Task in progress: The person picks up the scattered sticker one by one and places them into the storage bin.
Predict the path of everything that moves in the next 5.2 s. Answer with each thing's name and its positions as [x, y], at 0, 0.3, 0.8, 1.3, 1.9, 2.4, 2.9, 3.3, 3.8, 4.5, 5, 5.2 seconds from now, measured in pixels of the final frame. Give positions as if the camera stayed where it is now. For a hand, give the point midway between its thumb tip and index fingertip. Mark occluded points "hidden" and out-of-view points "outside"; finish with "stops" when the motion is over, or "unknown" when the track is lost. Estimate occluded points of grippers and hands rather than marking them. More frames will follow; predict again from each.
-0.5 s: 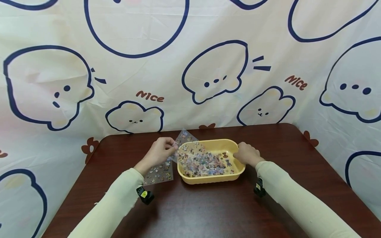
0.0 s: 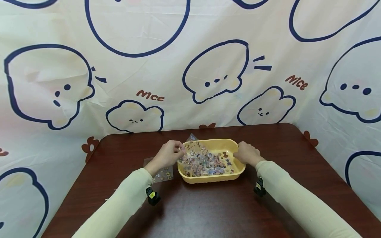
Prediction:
clear sticker sheet: [195, 154] [197, 156] [199, 159] [201, 160] stops
left hand: [181, 152] [185, 153] [189, 153] [190, 155] [187, 151] [183, 149] [182, 147] [180, 147] [172, 148] [162, 151] [157, 157] [155, 158]

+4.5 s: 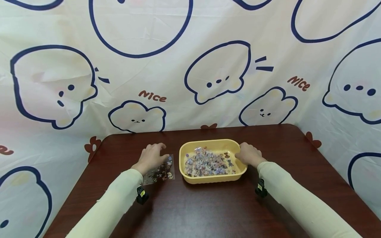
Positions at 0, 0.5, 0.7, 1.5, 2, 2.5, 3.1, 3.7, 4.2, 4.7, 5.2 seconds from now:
left hand: [164, 151] [158, 158] [157, 158] [152, 163] [152, 165] [153, 164] [152, 164] [150, 163] [148, 163] stops

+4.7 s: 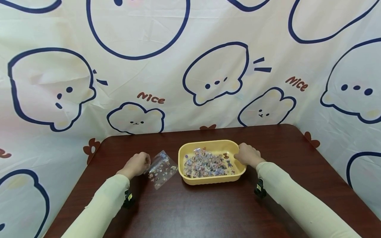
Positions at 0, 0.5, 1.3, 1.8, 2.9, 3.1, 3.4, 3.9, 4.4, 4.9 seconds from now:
clear sticker sheet: [161, 169] [161, 165] [159, 158] [158, 154] [160, 146] [162, 147] [164, 148] [169, 149] [176, 151] [182, 152]
left hand: [145, 165] [145, 164] [144, 159] [142, 154] [141, 149] [143, 149] [146, 150] [152, 151] [158, 154] [165, 156]

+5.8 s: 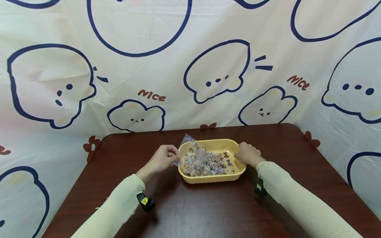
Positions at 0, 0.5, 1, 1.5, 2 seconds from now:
clear sticker sheet: [190, 153] [196, 157] [199, 159] stops
left hand: [176, 156] [180, 159] [183, 160] [185, 157] unknown

